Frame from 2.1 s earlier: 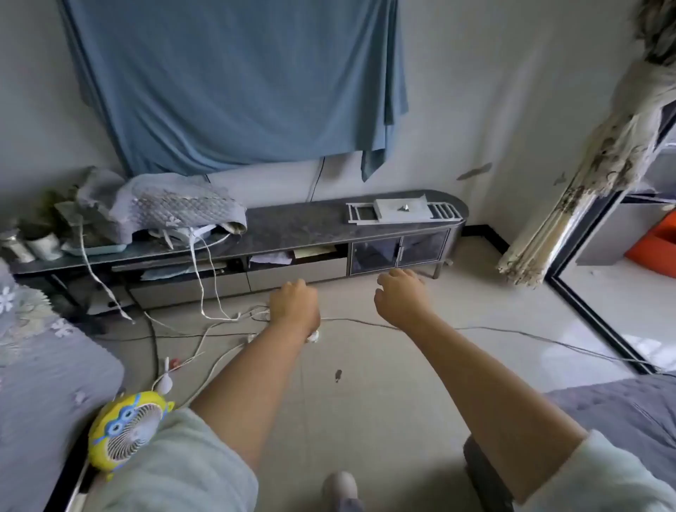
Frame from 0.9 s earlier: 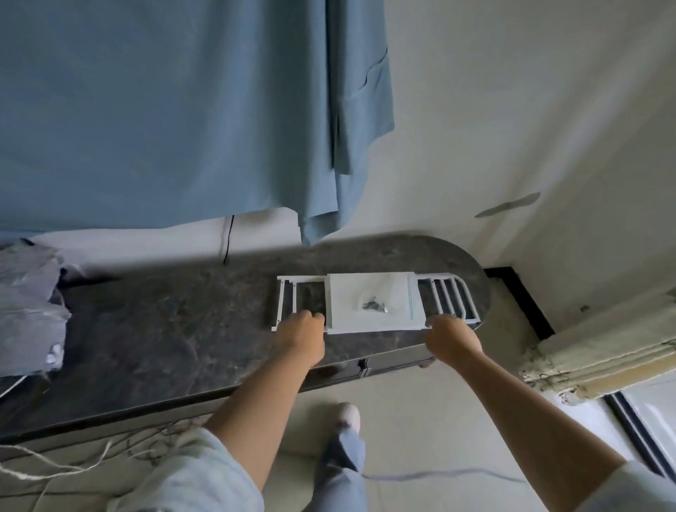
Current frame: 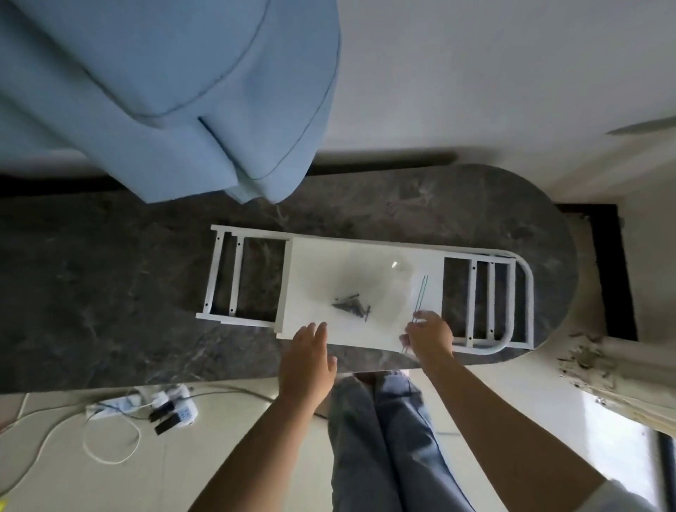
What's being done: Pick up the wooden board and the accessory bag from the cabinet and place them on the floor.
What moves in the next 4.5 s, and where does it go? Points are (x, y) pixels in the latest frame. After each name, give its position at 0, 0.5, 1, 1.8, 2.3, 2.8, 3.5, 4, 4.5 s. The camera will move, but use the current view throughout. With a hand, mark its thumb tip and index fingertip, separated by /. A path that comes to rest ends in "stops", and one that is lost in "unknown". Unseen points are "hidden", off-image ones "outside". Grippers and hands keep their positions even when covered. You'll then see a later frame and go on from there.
clear zip bag of screws: (375, 301) (357, 335) (306, 322) (310, 314) (296, 318) outside outside outside outside
white wooden board: (364, 292) (364, 292) (362, 299) (363, 317) (365, 320) outside outside outside outside
left hand: (336, 350)/(323, 313) (332, 347)/(327, 348) (290, 336)/(295, 354) (313, 336)/(323, 346) (296, 335)/(302, 332) outside outside outside outside
right hand: (409, 330)/(408, 320) (436, 318)/(444, 328) (374, 302)/(396, 244) (364, 295)/(394, 272) (354, 283)/(365, 272) outside/(209, 493) outside outside outside

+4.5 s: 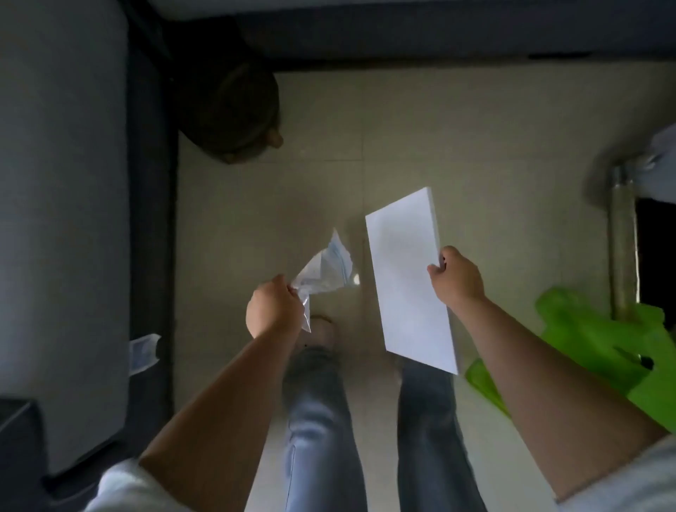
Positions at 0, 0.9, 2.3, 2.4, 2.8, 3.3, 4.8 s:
clear zip bag of screws: (323, 273) (354, 260) (353, 246) stops
white wooden board: (411, 280) (406, 252) (402, 227) stops
left hand: (286, 286)/(286, 293) (370, 273)/(355, 270) (514, 396)/(530, 375) (530, 488)/(545, 470) outside outside outside
right hand: (435, 262)/(445, 269) (430, 236)/(435, 232) (583, 457)/(597, 424) outside outside outside outside

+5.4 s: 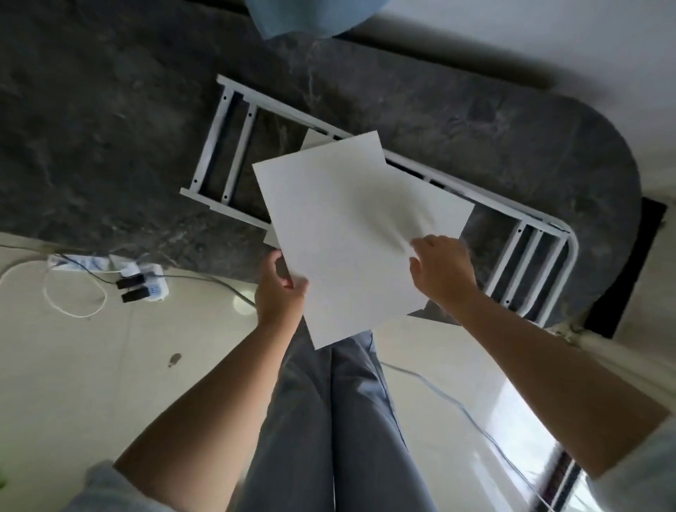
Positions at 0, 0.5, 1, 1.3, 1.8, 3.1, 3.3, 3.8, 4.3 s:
white wooden board: (338, 241) (297, 252) (287, 264) (183, 354) outside outside outside outside outside
white wooden board: (428, 211) (392, 232) (377, 267) (297, 336) outside outside outside outside outside
left hand: (304, 278)/(280, 251) (253, 283)/(243, 276) (237, 313)/(225, 295) (170, 394)/(169, 386) outside outside outside outside outside
right hand: (408, 250)/(413, 234) (395, 234)/(425, 174) (416, 237)/(437, 223) (351, 303)/(372, 288) (89, 492)/(87, 493) outside outside outside outside

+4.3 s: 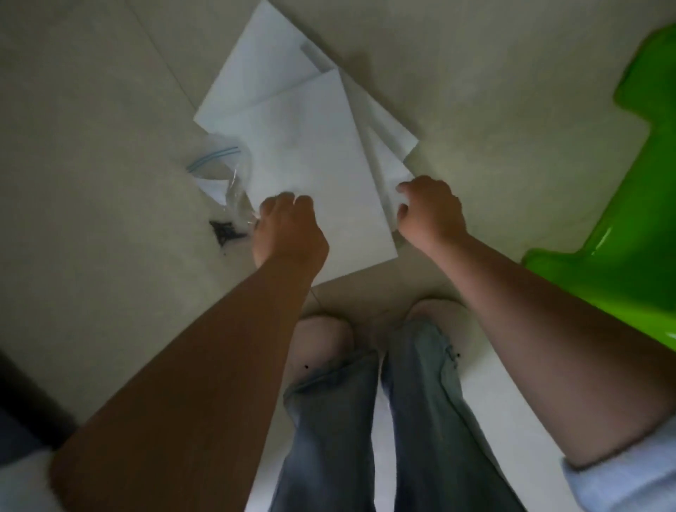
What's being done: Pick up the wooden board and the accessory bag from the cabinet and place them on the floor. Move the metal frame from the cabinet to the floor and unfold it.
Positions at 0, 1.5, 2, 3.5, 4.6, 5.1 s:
left hand: (301, 217)/(301, 197) outside outside outside outside outside
right hand: (407, 203)/(401, 187) outside outside outside outside outside

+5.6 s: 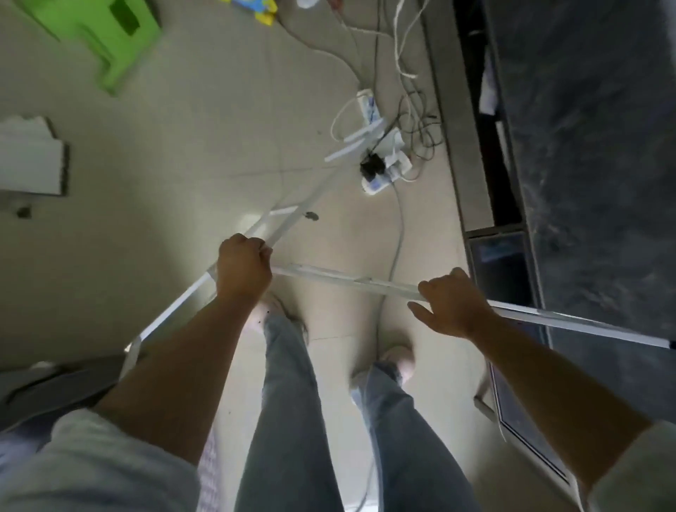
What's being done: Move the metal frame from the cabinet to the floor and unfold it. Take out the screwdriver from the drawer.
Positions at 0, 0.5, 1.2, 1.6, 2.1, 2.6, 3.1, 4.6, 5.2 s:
white ladder-like metal frame: (248, 243) (61, 248) outside outside (17, 139) (22, 113) stops
white ladder-like metal frame: (459, 306) (201, 171) outside outside (49, 125) (66, 85) stops
left hand: (259, 243)/(253, 259) (33, 216)/(42, 220) outside outside outside outside outside (481, 42)/(513, 29) (464, 59)/(489, 48)
right hand: (405, 297)/(425, 296) (171, 180)/(188, 181) outside outside (40, 141)/(46, 146) (2, 77)/(20, 82) outside (454, 120)/(473, 128) (438, 139)/(469, 139)

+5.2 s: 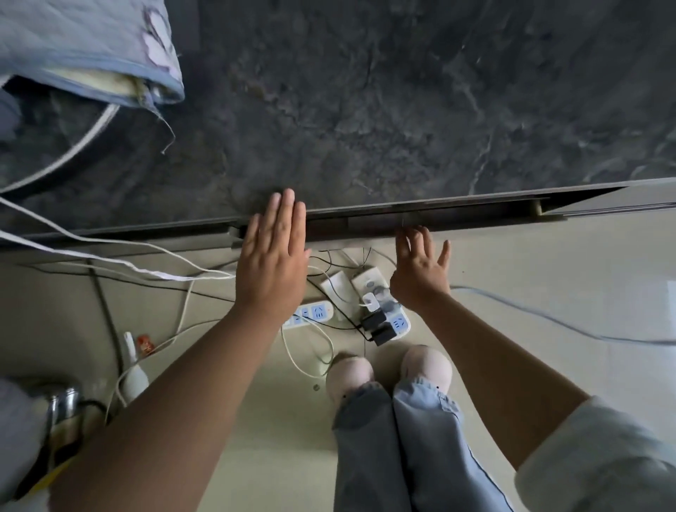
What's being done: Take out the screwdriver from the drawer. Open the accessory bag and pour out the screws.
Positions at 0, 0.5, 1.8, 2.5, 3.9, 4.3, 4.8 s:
wooden drawer with gray front: (396, 229) (398, 289) (396, 278) (376, 280) outside hidden hidden
thin metal screwdriver and key: hidden (412, 314) (395, 291) (438, 344) outside outside outside
left hand: (304, 248)/(291, 203) (333, 391)/(328, 349) (325, 409)/(318, 365) (308, 395)/(287, 351) outside outside outside
right hand: (400, 273)/(402, 222) (422, 409)/(410, 352) (411, 294)/(410, 283) (428, 338)/(418, 326) outside outside outside

